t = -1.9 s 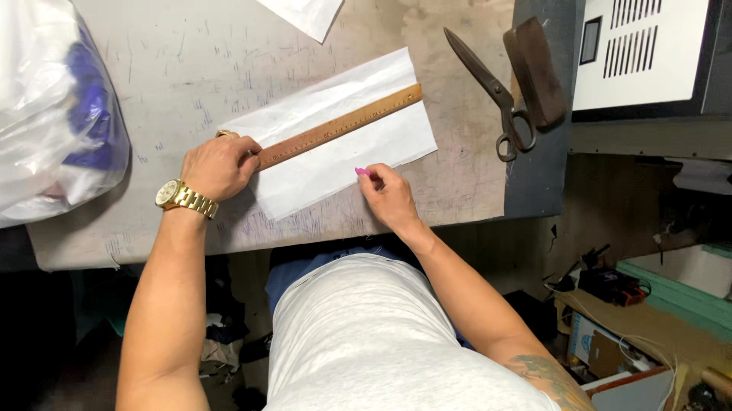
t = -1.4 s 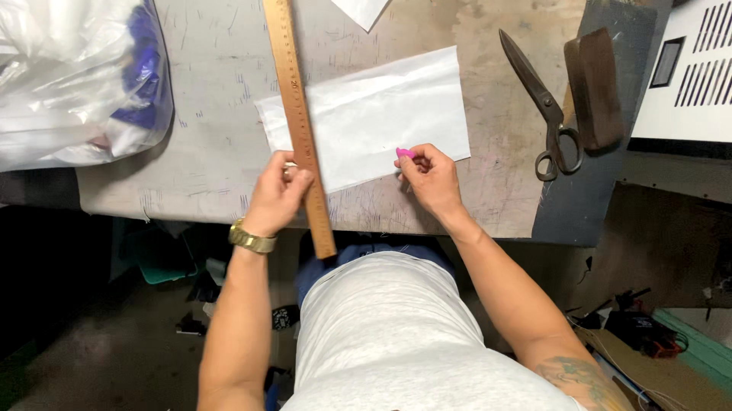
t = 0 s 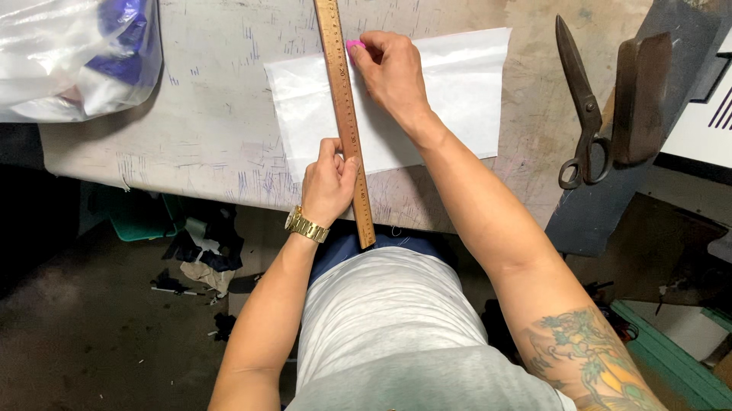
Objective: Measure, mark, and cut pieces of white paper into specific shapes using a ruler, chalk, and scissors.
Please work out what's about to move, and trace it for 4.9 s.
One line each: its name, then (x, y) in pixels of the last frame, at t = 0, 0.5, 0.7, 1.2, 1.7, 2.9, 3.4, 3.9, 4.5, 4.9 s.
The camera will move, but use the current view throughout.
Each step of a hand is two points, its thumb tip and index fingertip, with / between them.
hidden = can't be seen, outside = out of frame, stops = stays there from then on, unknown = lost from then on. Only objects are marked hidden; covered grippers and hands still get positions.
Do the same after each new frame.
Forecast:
wooden ruler: (343, 100) (344, 102) (344, 103) (311, 81) (204, 135) (182, 98) stops
pink tailor's chalk: (355, 45) (351, 41) (353, 60) (437, 200) (481, 185) stops
large metal scissors: (586, 107) (586, 107) (586, 107) (586, 107) (586, 107) (560, 164) (412, 261) (377, 229) (374, 218) (370, 199)
left hand: (353, 159)/(344, 151) (353, 159)/(344, 152) (353, 160)/(344, 153) (259, 171)/(268, 149) (156, 140)/(160, 129) (289, 135)/(298, 125) (311, 139)/(314, 127) (305, 131)/(306, 111) stops
right hand: (352, 44)/(373, 67) (349, 40)/(368, 64) (352, 63)/(365, 91) (435, 204)/(433, 199) (484, 181)/(483, 186) (547, 212)/(553, 189) (413, 298)/(409, 307) (371, 275)/(371, 262) (362, 264)/(367, 253) (357, 244)/(359, 235)

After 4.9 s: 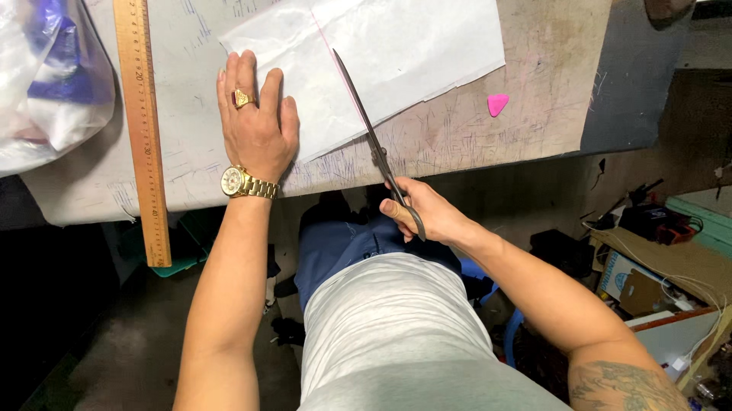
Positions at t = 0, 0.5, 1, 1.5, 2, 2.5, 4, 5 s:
large metal scissors: (379, 152) (371, 129) (362, 110) (386, 98) (610, 26) (594, 27) (454, 149) (458, 116)
large white paper sheet: (368, 57) (368, 57) (368, 57) (368, 57) (424, 19) outside outside outside
left hand: (284, 97)/(280, 74) (285, 97)/(280, 73) (284, 96)/(279, 72) (286, 88)/(282, 65) outside outside (406, 19)/outside (408, 15)/outside
right hand: (378, 204)/(379, 197) (368, 185)/(375, 182) (360, 167)/(367, 165) (388, 159)/(390, 148) (561, 92)/(597, 95) (565, 107)/(587, 74) (433, 194)/(430, 201) (434, 161)/(435, 164)

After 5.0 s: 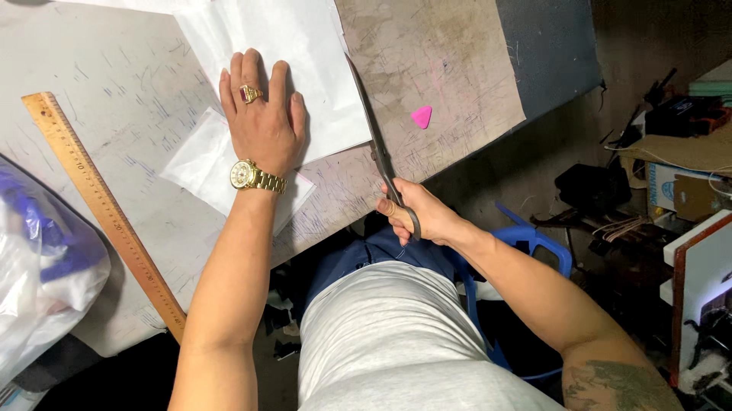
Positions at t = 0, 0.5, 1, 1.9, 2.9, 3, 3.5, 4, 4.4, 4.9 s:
large metal scissors: (379, 154) (369, 116) (359, 89) outside (477, 1) stops
large white paper sheet: (286, 74) (286, 74) (286, 74) (314, 114) outside outside outside outside outside outside
small white paper rectangle: (223, 169) (223, 169) (223, 169) (223, 169) (223, 169) (223, 169) (223, 169) (223, 169) (249, 170) (304, 107)
plastic bag of white scraps: (46, 263) (46, 263) (46, 263) (46, 263) (46, 263) (46, 263) outside outside stops
left hand: (293, 97)/(283, 66) (294, 97)/(284, 67) (293, 95)/(283, 67) (318, 128)/(304, 128) outside outside outside outside (142, 259)/(147, 252) (263, 202)/(269, 196)
right hand: (374, 202)/(382, 197) (358, 160)/(366, 157) (347, 136)/(357, 144) (483, 79)/(494, 45) (305, 223)/(298, 196) (164, 278)/(157, 259) outside unknown

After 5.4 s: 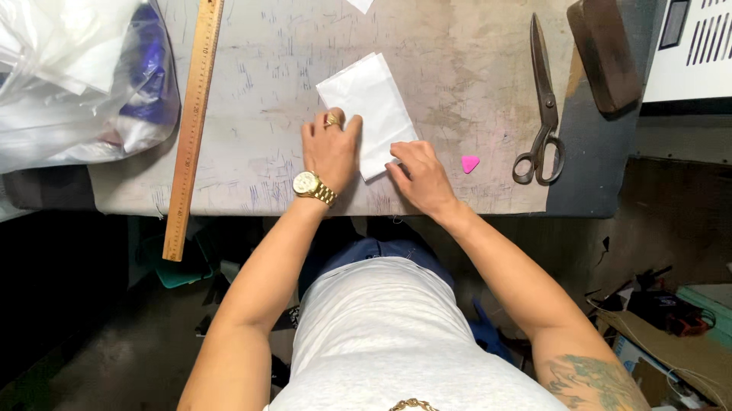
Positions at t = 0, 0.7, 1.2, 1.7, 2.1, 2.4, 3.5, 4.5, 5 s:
wooden ruler: (192, 116) (243, 127) (388, 116) (388, 114) (387, 113) (388, 113) (232, 146) stops
pink tailor's chalk: (470, 163) (461, 162) (457, 123) (397, 56) (379, 38) (423, 144) (473, 177) stops
large metal scissors: (547, 105) (547, 105) (547, 105) (547, 105) (547, 105) (547, 105) (477, 207) (439, 190) (429, 170)
left hand: (354, 133)/(358, 128) (260, 158)/(253, 156) (399, 139)/(392, 130) (402, 137)/(393, 133) (402, 136)/(393, 133) (401, 136)/(392, 131) (388, 122)/(373, 86) (386, 122)/(371, 87) (380, 120)/(367, 86)
right hand: (391, 163)/(391, 150) (462, 171)/(460, 150) (457, 128)/(457, 135) (394, 57)/(402, 72) (378, 40)/(397, 51) (421, 143)/(434, 156) (491, 245)/(495, 253) (440, 228)/(447, 233) (428, 210)/(437, 217)

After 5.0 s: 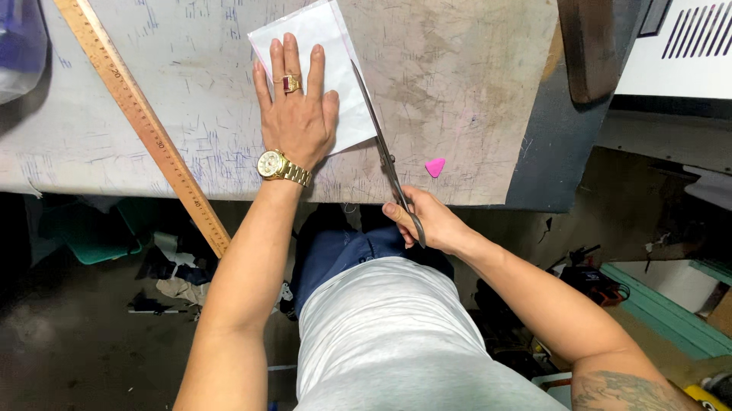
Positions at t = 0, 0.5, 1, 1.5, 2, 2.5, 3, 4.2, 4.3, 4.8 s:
large metal scissors: (387, 160) (378, 137) (373, 117) (432, 71) (453, 43) stops
small white paper rectangle: (313, 80) (313, 80) (313, 80) (313, 80) (346, 87) outside hidden hidden hidden hidden
left hand: (333, 92)/(317, 46) (331, 91)/(316, 45) (330, 90)/(314, 43) (302, 64)/(284, 18) (285, 65)/(280, 58) outside unknown
right hand: (383, 206)/(393, 211) (371, 186)/(383, 190) (364, 166)/(377, 169) (417, 124)/(432, 117) (430, 84)/(458, 20) (289, 19)/(277, 9) outside unknown

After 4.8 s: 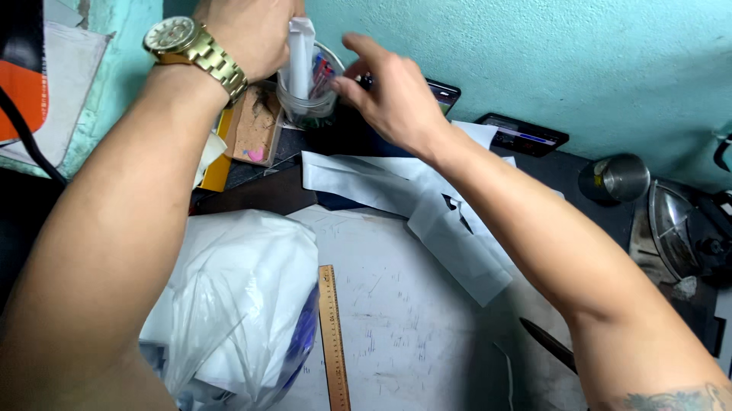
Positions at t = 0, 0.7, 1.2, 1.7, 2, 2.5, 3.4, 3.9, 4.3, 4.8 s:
pink tailor's chalk: outside outside outside outside outside outside (337, 231) (246, 150) stops
thin white paper strip: (508, 371) (517, 392) outside outside hidden hidden hidden hidden hidden hidden
plastic bag of white scraps: (234, 314) (234, 314) (234, 314) (234, 314) (234, 314) (234, 314) (216, 334) (204, 361) (221, 304) (257, 289)
left hand: (259, 30)/(271, 32) (496, 375)/(518, 359) outside outside outside outside outside outside (45, 382)/(57, 372) (137, 320)/(126, 314)
right hand: (338, 92)/(348, 49) outside outside outside outside outside (328, 251)/(331, 246) outside/(142, 332) outside/(228, 392) outside

